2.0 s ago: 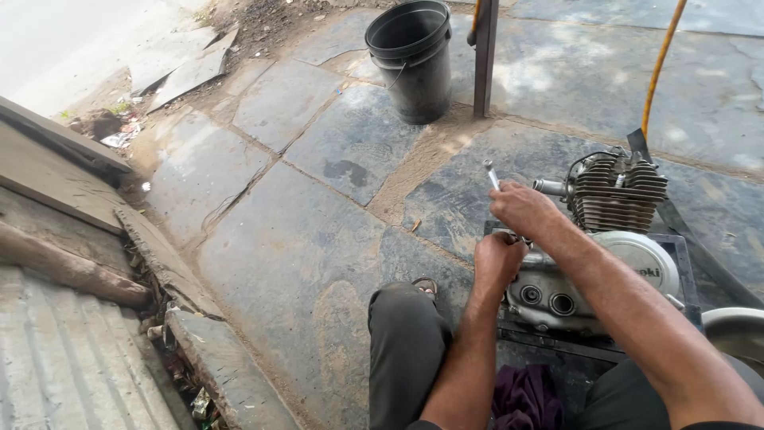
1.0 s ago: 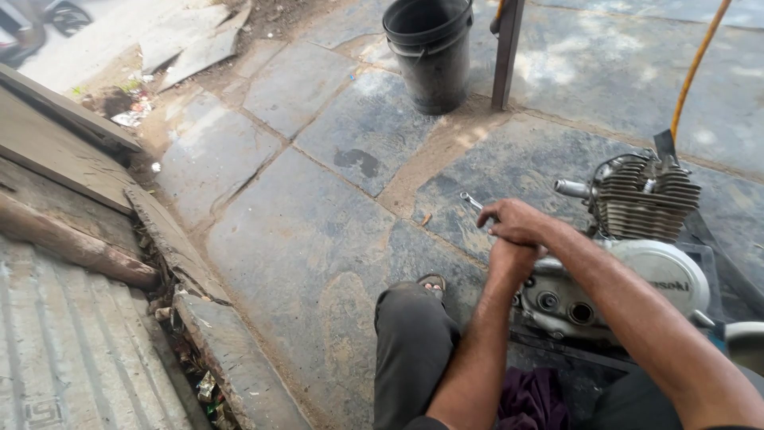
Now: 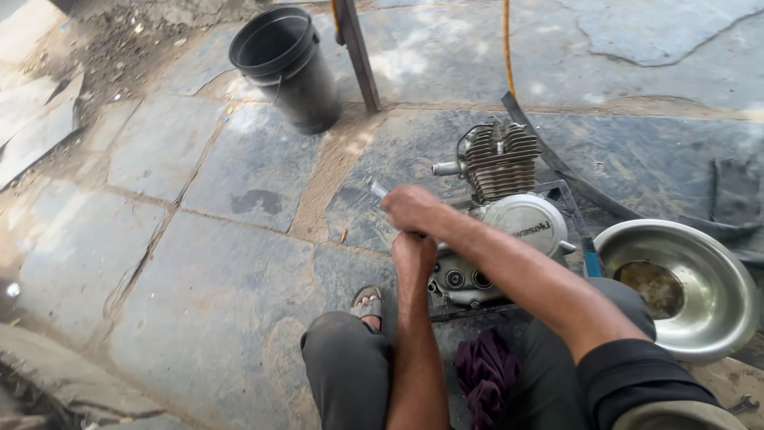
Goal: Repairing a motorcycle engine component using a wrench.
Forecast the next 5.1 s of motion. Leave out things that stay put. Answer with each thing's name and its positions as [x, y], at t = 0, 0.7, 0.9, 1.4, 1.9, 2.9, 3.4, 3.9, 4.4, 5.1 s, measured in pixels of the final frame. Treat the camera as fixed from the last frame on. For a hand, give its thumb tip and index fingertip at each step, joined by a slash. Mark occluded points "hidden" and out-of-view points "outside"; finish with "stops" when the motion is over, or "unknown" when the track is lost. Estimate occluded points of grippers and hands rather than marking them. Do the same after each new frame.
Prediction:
silver ring wrench: [388, 199] [435, 213] [416, 177] [379, 216] [377, 213] [372, 219] [394, 198] [414, 181] [377, 215] [397, 201]
left hand: [431, 235]/[425, 239] [432, 230]/[429, 225] [426, 228]/[425, 226] [428, 225]/[420, 231] [420, 229]/[420, 241] [425, 225]/[409, 218] [432, 236]/[429, 234] [429, 231]/[425, 229] [425, 226]/[420, 228] [428, 234]/[425, 240]
right hand: [394, 215]/[399, 217] [434, 196]/[437, 193] [415, 192]/[415, 193] [393, 230]/[392, 233] [390, 230]/[390, 232] [387, 228]/[383, 227] [404, 224]/[405, 225] [417, 202]/[417, 200] [393, 233]/[392, 231] [405, 221]/[396, 211]

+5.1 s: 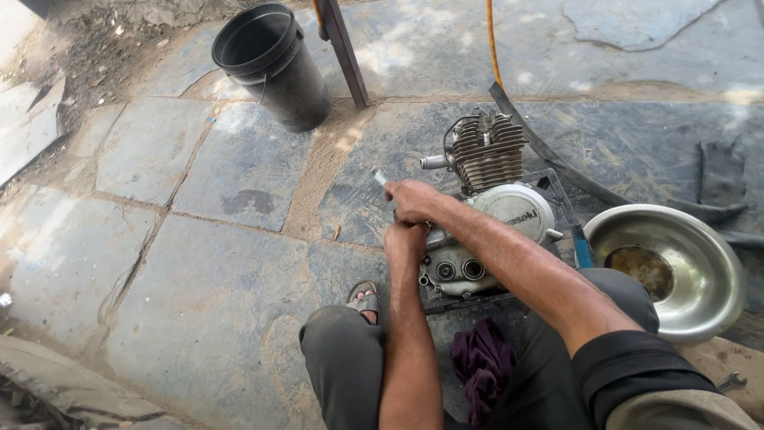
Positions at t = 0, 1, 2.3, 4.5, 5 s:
silver ring wrench: [392, 195] [428, 166] [440, 204] [438, 178] [442, 175]
left hand: [424, 227]/[421, 233] [444, 230]/[447, 228] [434, 226]/[430, 224] [56, 33]/[120, 74] [141, 91]/[195, 131]
right hand: [400, 215]/[390, 204] [430, 181]/[435, 184] [439, 204]/[439, 200] [443, 197]/[442, 200] [452, 193]/[450, 199]

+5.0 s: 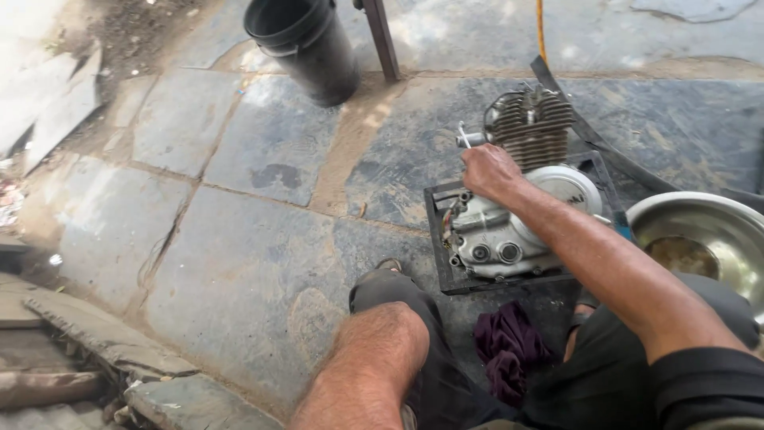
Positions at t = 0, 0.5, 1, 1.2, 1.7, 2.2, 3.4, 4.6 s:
silver ring wrench: [468, 150] [463, 149] [458, 150] [460, 149] [466, 153] [461, 150] [497, 118] [468, 117]
left hand: [173, 44]/[227, 90] [129, 118]/[180, 162] [237, 232]/[271, 262] [240, 276]/[295, 325] [232, 370]/[305, 416] outside [435, 168]/[445, 177] [465, 166]/[481, 176]
right hand: [477, 170]/[474, 176] [471, 168]/[465, 174] [463, 173]/[463, 177] [465, 174]/[464, 176] [469, 173]/[467, 176] [464, 174]/[465, 177] [487, 110]/[485, 81] [471, 123]/[466, 112]

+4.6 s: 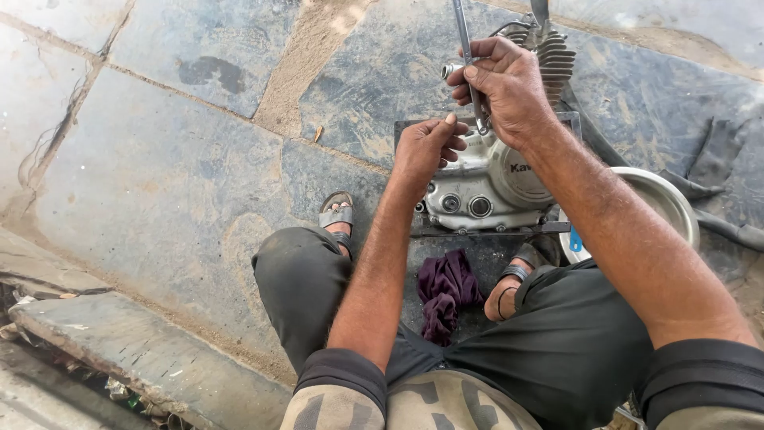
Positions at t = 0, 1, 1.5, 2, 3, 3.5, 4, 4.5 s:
silver ring wrench: [467, 57] [467, 68] [464, 82] [470, 79] [434, 92] [414, 92] [462, 105] [448, 95]
left hand: [452, 117]/[465, 131] [442, 140]/[438, 144] [451, 146]/[443, 151] [452, 132]/[443, 127] [432, 129]/[438, 128] [438, 140]/[431, 130] [440, 151]/[441, 138] [435, 152]/[436, 140]
right hand: [469, 65]/[465, 50] [454, 80]/[450, 68] [454, 94]/[462, 66] [461, 79]/[465, 66] [429, 87]/[423, 83] [412, 102]/[406, 97] [458, 92]/[462, 95] [452, 55]/[449, 53]

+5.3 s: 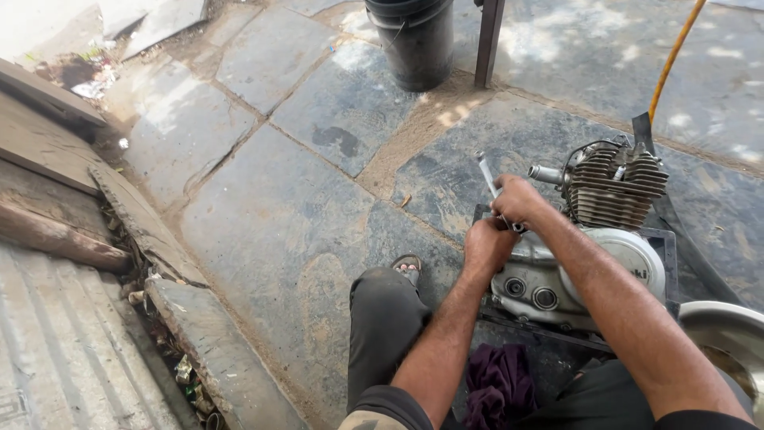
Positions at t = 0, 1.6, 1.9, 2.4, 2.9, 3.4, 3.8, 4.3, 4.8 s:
silver ring wrench: [494, 191] [543, 187] [475, 199] [529, 213] [474, 205] [521, 213] [513, 211] [530, 213] [516, 200]
left hand: [514, 237]/[511, 233] [518, 228]/[522, 225] [503, 242]/[501, 246] [507, 246]/[508, 239] [494, 244]/[489, 248] [499, 247]/[502, 240] [504, 254]/[504, 255] [504, 254]/[504, 253] [501, 249]/[503, 247]
right hand: [495, 205]/[498, 189] [546, 148]/[546, 169] [474, 183]/[482, 199] [526, 204]/[564, 157] [471, 207]/[472, 155] [525, 195]/[567, 158] [512, 193]/[534, 141] [529, 176]/[541, 187] [515, 179]/[528, 149]

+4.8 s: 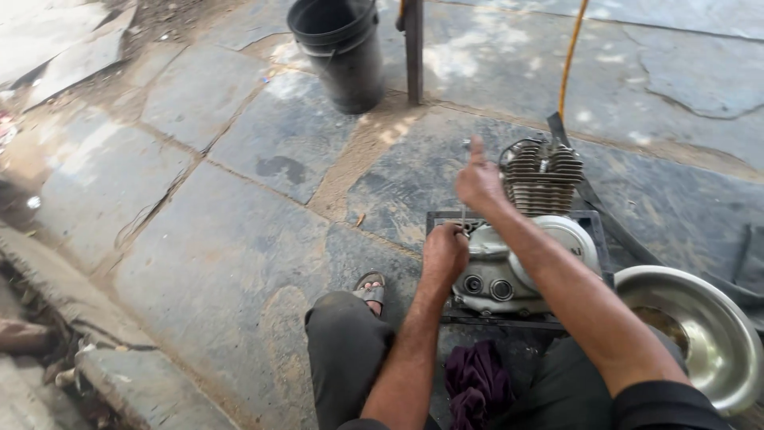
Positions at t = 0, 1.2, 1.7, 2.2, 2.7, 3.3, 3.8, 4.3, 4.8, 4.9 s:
silver ring wrench: [467, 189] [480, 188] [413, 204] [418, 195] [466, 210] [409, 190] [461, 198] [415, 195] [477, 192] [462, 177]
left hand: [459, 235]/[461, 233] [468, 225]/[466, 224] [437, 230]/[434, 228] [457, 218]/[453, 214] [453, 236]/[455, 232] [453, 226]/[444, 236] [453, 230]/[451, 227] [444, 232]/[441, 236] [457, 236]/[457, 230] [458, 232]/[456, 227]
right hand: [463, 169]/[471, 140] [483, 174]/[520, 132] [413, 204]/[417, 177] [421, 206]/[417, 178] [466, 196]/[470, 191] [409, 203]/[414, 208] [463, 196]/[463, 197] [417, 209]/[419, 214] [468, 203]/[470, 197] [459, 192]/[460, 190]

